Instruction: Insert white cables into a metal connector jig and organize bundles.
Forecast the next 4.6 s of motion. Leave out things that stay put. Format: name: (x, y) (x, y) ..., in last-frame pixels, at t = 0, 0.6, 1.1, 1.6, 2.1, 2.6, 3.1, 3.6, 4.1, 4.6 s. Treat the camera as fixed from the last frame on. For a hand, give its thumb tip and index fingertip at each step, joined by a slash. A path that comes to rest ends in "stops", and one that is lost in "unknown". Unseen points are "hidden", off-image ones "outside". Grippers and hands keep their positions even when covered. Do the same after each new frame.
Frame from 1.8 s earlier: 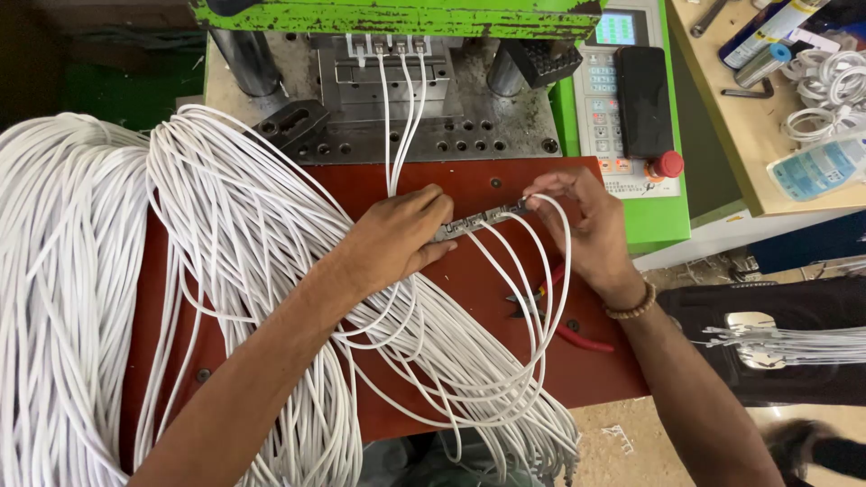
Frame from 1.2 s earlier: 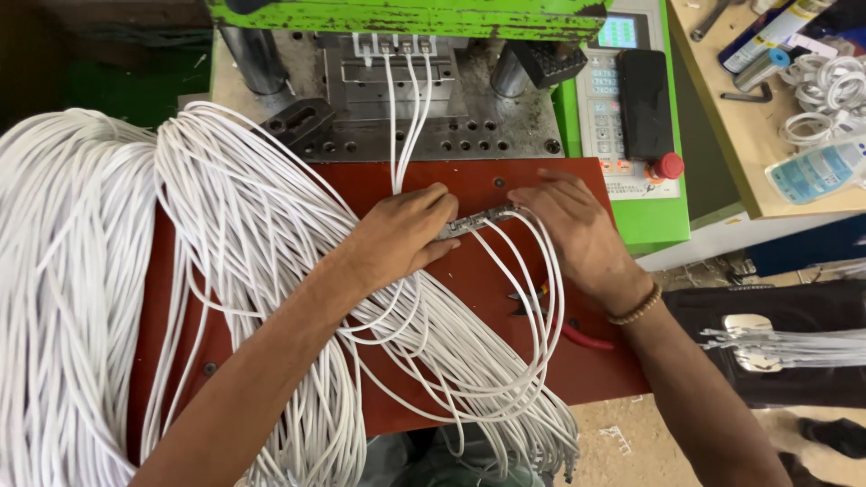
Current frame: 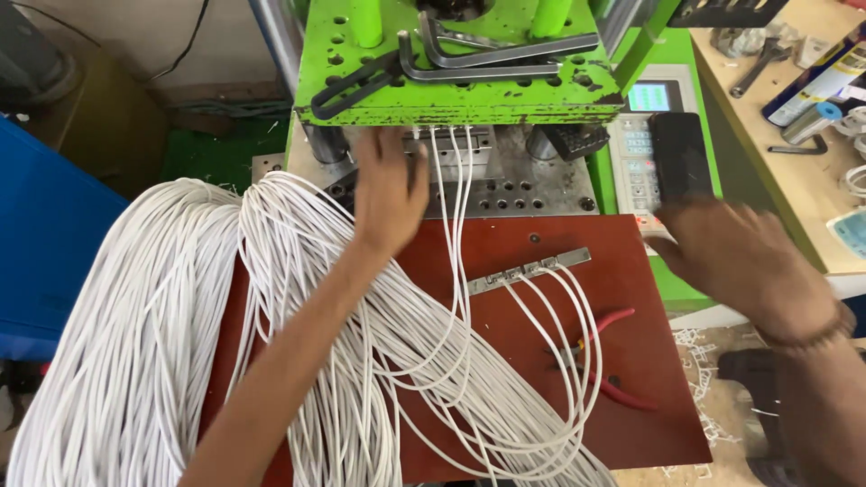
metal connector jig bar: (528, 271) (528, 271) (528, 271) (528, 271) (528, 271) (515, 283) (497, 202) hidden hidden hidden
metal connector jig bar: hidden hidden (429, 145) (462, 239) (483, 234) stops
bunch of three white cables: (582, 379) (582, 379) (582, 379) (582, 379) (582, 379) (586, 374) (540, 320) (493, 264) (495, 259) (498, 268)
bunch of three white cables: (457, 264) (457, 264) (524, 294) outside hidden hidden hidden hidden hidden hidden
left hand: (421, 148)/(401, 120) (390, 96)/(385, 90) (461, 212)/(502, 230) (319, 478)/(357, 449) (539, 452)/(508, 359) (607, 347)/(611, 366) (530, 263)/(554, 275) (470, 154)/(490, 166) (469, 159)/(488, 171) (472, 166)/(484, 169)
right hand: (642, 241)/(649, 214) (491, 109)/(482, 97) (479, 154)/(495, 180) (500, 233)/(516, 216) (579, 269)/(550, 249) (600, 283)/(550, 250) (569, 194)/(538, 171) (496, 135)/(494, 131) (493, 124)/(492, 121) (457, 154)/(477, 153)

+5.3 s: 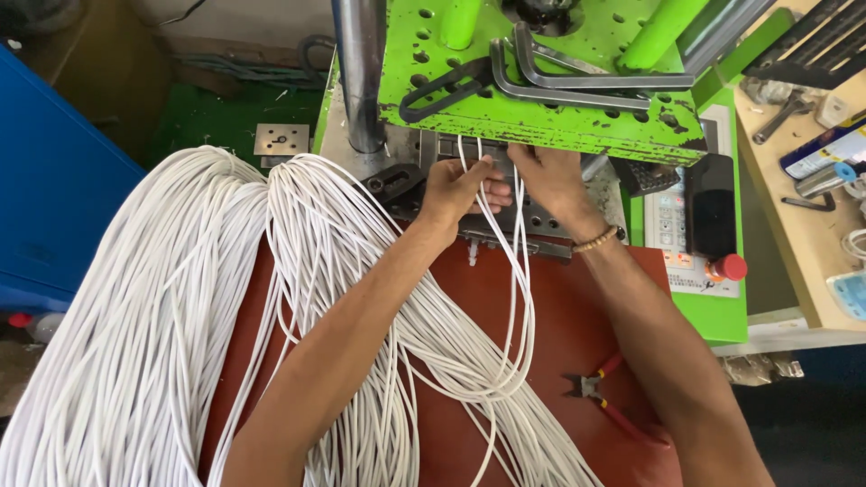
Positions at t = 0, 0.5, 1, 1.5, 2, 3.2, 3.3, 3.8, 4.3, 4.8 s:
left hand: (490, 158)/(499, 177) (491, 158)/(502, 178) (491, 159)/(502, 178) (491, 159)/(502, 178) (492, 159)/(501, 177) (488, 157)/(500, 175) (472, 151)/(495, 176) (477, 154)/(498, 178) (469, 154)/(486, 175) (466, 154)/(483, 176)
right hand: (513, 145)/(518, 140) (500, 151)/(513, 157) (497, 157)/(504, 162) (500, 156)/(512, 167) (497, 150)/(510, 143) (501, 167)/(497, 158) (506, 160)/(495, 143) (493, 175)/(490, 154) (500, 154)/(502, 153) (503, 157)/(495, 150)

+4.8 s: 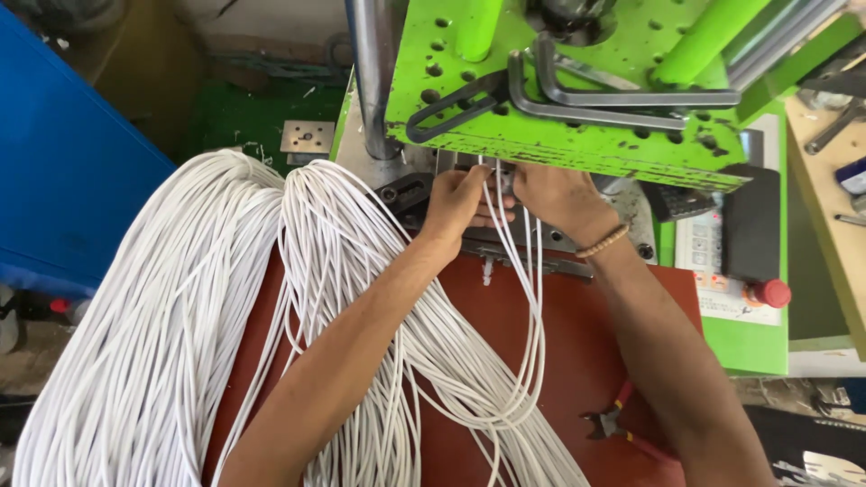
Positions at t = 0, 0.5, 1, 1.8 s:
left hand: (485, 166)/(502, 188) (486, 168)/(501, 190) (484, 167)/(497, 190) (491, 179)/(479, 193)
right hand: (523, 169)/(515, 161) (538, 163)/(532, 147) (555, 170)/(558, 160) (559, 187)/(532, 157)

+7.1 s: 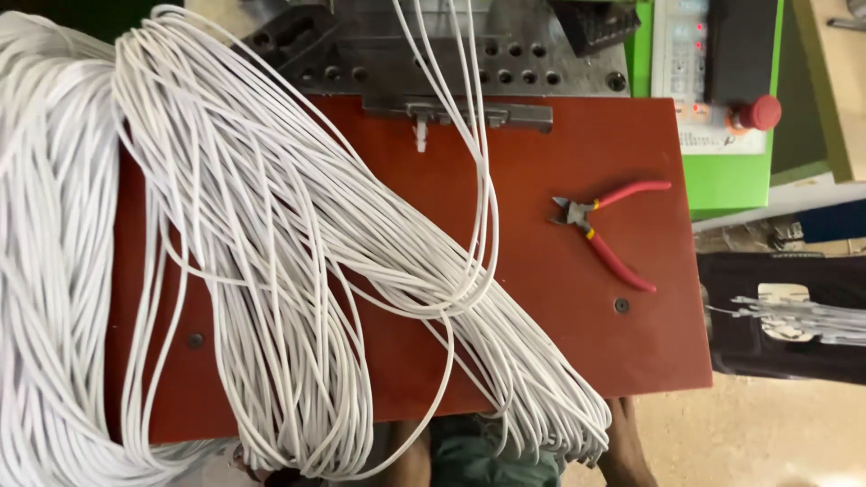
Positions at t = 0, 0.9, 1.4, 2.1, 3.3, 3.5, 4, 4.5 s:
bunch of three white cables: hidden (476, 406) (519, 428) (648, 438) (567, 400) outside outside outside
left hand: (446, 480)/(440, 448) (475, 451)/(481, 449) outside outside (582, 411)/(606, 426) (377, 419)/(431, 414) (385, 404)/(446, 410) (466, 393)/(519, 413)
right hand: (574, 421)/(597, 382) (563, 451)/(561, 423) (710, 450)/(708, 443) outside/(709, 476) (682, 431)/(677, 389) outside (513, 462)/(531, 447) outside

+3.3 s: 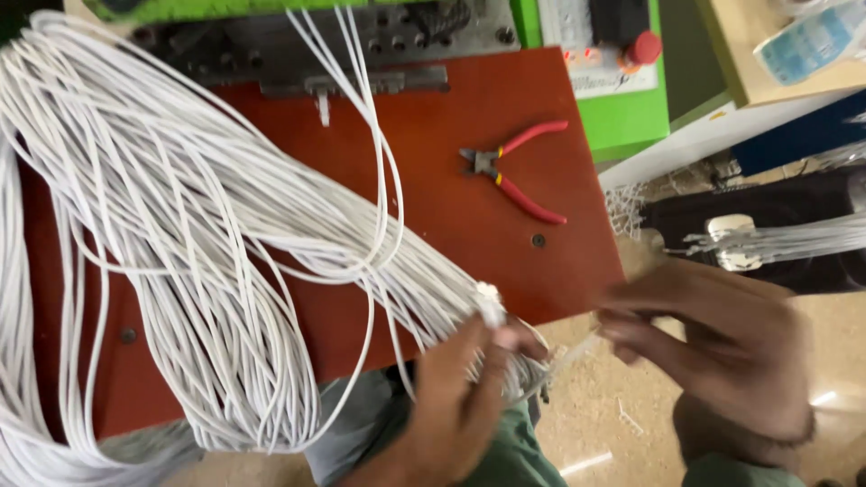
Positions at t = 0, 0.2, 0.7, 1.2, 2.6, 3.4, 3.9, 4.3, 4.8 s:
metal connector jig bar: (355, 82) (355, 82) (355, 82) (355, 82) (404, 57) (428, 97) (415, 125) (408, 123) (421, 116)
bunch of three white cables: (494, 331) (411, 410) (359, 435) (383, 420) (526, 193) (571, 184) (549, 223) (532, 232) (548, 216)
left hand: (503, 335)/(530, 348) (278, 346)/(334, 337) (284, 331)/(356, 338) (364, 313)/(425, 332) (415, 122)/(387, 112) (428, 117)/(429, 91) (406, 155)/(398, 134) (410, 161)/(406, 123) (406, 157)/(401, 124)
right hand: (599, 343)/(592, 306) (482, 482)/(477, 465) (459, 402)/(473, 385) (574, 450)/(589, 440) (487, 82)/(484, 72) (506, 83)/(525, 28) (462, 117)/(474, 42) (462, 113)/(428, 48) (474, 115)/(475, 59)

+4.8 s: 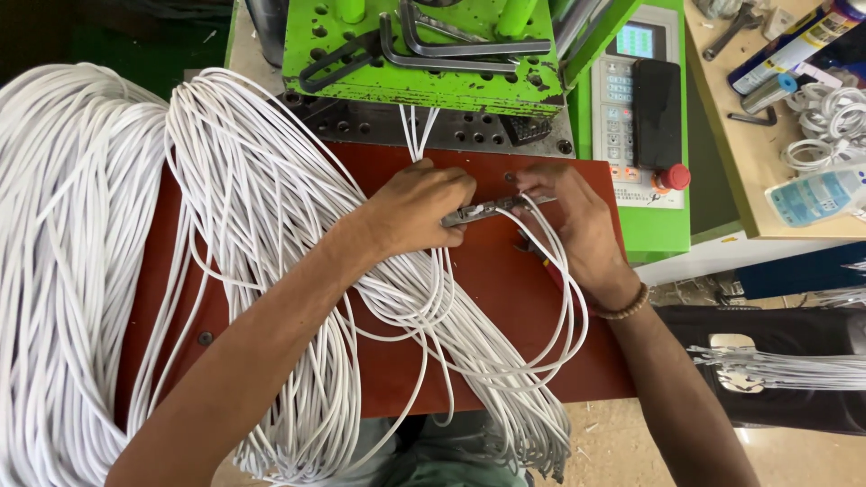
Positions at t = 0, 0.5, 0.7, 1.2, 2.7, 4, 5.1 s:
bunch of three white cables: (572, 308) (574, 309) (572, 309) (575, 309) (569, 310) (560, 311) (565, 327)
right hand: (517, 215)/(526, 174) (524, 214)/(527, 197) (520, 217)/(523, 199) (523, 213)/(519, 191) (511, 207)/(520, 200) (510, 214)/(510, 202) (621, 228)/(620, 209)

